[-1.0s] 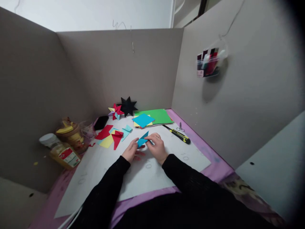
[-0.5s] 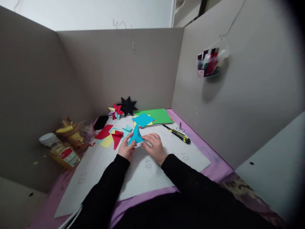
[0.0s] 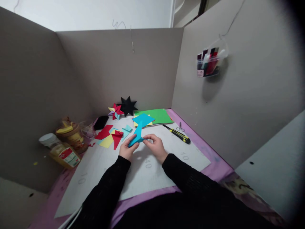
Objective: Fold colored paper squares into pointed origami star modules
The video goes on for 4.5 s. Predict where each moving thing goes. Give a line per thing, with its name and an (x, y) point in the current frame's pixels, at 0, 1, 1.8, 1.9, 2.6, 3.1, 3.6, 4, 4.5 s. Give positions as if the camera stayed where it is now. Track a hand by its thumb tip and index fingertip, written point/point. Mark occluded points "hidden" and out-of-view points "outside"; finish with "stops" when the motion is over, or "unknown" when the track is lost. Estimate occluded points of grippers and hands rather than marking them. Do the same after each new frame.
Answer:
blue folded paper module: (137, 137) (139, 136) (139, 137) (141, 138) (144, 139) (143, 142) (143, 143) (144, 140) (146, 139)
left hand: (139, 142)/(135, 135) (140, 143)/(138, 137) (139, 142)/(138, 135) (141, 144)/(140, 137) (143, 145)/(145, 141) (140, 143)/(142, 141) (140, 144)/(140, 143) stops

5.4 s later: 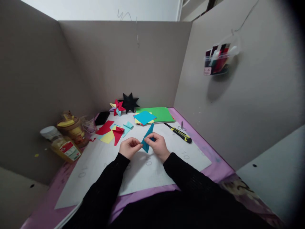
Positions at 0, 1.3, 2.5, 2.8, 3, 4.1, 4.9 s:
blue folded paper module: (147, 139) (142, 136) (143, 140) (143, 143) (139, 151) (142, 137) (148, 140)
left hand: (143, 144)/(140, 143) (138, 139)/(136, 140) (139, 140)/(137, 142) (141, 141)/(139, 143) (140, 141)/(138, 144) (137, 139)/(136, 142) (141, 143)/(140, 144)
right hand: (145, 139)/(146, 140) (140, 143)/(150, 126) (140, 146)/(140, 144) (139, 147)/(140, 147) (139, 155)/(141, 155) (142, 141)/(144, 143) (145, 141)/(147, 140)

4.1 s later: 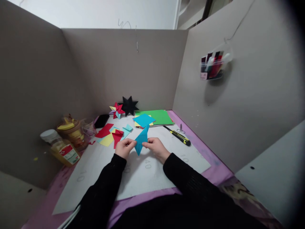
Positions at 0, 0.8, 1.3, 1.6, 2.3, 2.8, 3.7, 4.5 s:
blue folded paper module: (142, 140) (148, 143) (148, 144) (147, 144) (145, 143) (145, 140) (145, 142) (146, 144)
left hand: (137, 142)/(136, 145) (141, 146)/(140, 147) (139, 144)/(139, 147) (140, 145)/(139, 147) (138, 144)/(137, 147) (141, 144)/(139, 148) (141, 146)/(138, 149) (143, 147)/(138, 151)
right hand: (142, 144)/(144, 146) (144, 143)/(146, 143) (145, 142)/(146, 142) (144, 143)/(145, 142) (156, 131)/(157, 133) (141, 146)/(140, 145) (153, 133)/(152, 130) (154, 132)/(154, 132)

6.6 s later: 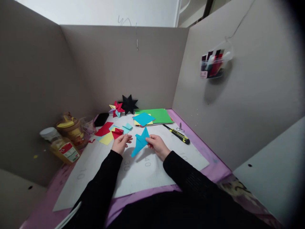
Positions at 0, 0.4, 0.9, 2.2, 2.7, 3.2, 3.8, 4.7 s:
blue folded paper module: (141, 142) (141, 135) (140, 133) (136, 134) (132, 135) (132, 135) (132, 135) (134, 133)
red folded paper module: (117, 133) (117, 133) (117, 132) hidden hidden hidden (111, 141) (107, 135)
pale blue folded paper module: (127, 128) (127, 128) (127, 128) (127, 128) (121, 129) (122, 140) (120, 137) (122, 134)
left hand: (129, 134)/(131, 137) (140, 144)/(137, 149) (118, 136)/(120, 135) unknown
right hand: (146, 139)/(149, 142) (146, 138)/(147, 141) (147, 134)/(148, 134) (134, 144)/(133, 134) (122, 134)/(122, 129) (121, 151)/(121, 140) (117, 146)/(122, 134) (127, 142)/(133, 131)

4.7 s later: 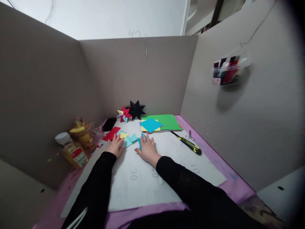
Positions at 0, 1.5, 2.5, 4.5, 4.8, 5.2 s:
yellow paper square: hidden hidden (148, 128) (148, 125) (122, 103) (136, 140)
left hand: (123, 147)/(124, 139) (175, 158)/(180, 157) (146, 128)/(145, 129) (147, 121)/(145, 120) (122, 112)/(114, 103) (129, 146)/(125, 140)
right hand: (134, 149)/(140, 137) (150, 132)/(149, 126) (154, 129)/(152, 129) (153, 127)/(151, 124) (150, 135)/(148, 133) (148, 145)/(148, 130)

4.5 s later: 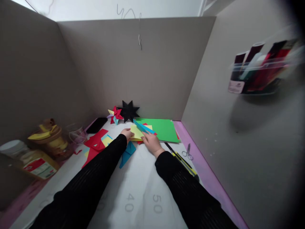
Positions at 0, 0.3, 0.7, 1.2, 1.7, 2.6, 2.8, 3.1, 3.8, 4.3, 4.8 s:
yellow paper square: (136, 134) (99, 107) (113, 155) (114, 175) (109, 211) (122, 161) (122, 160) (124, 163) (124, 165) stops
blue paper square: (144, 128) (142, 131) (140, 134) stops
left hand: (136, 128)/(134, 126) (96, 119)/(87, 106) (102, 162)/(103, 152) (102, 175)/(109, 163) (102, 193)/(115, 178) (100, 167)/(108, 150) (112, 169)/(114, 162) (114, 167)/(115, 167) (108, 165)/(107, 159) (108, 166)/(110, 163) (108, 166)/(110, 164)
right hand: (142, 137)/(142, 132) (137, 146)/(136, 142) (130, 162)/(129, 144) (131, 181)/(121, 182) (124, 198)/(122, 195) (139, 163)/(140, 168) (137, 165)/(137, 166) (138, 164)/(140, 167) (139, 164)/(144, 167) stops

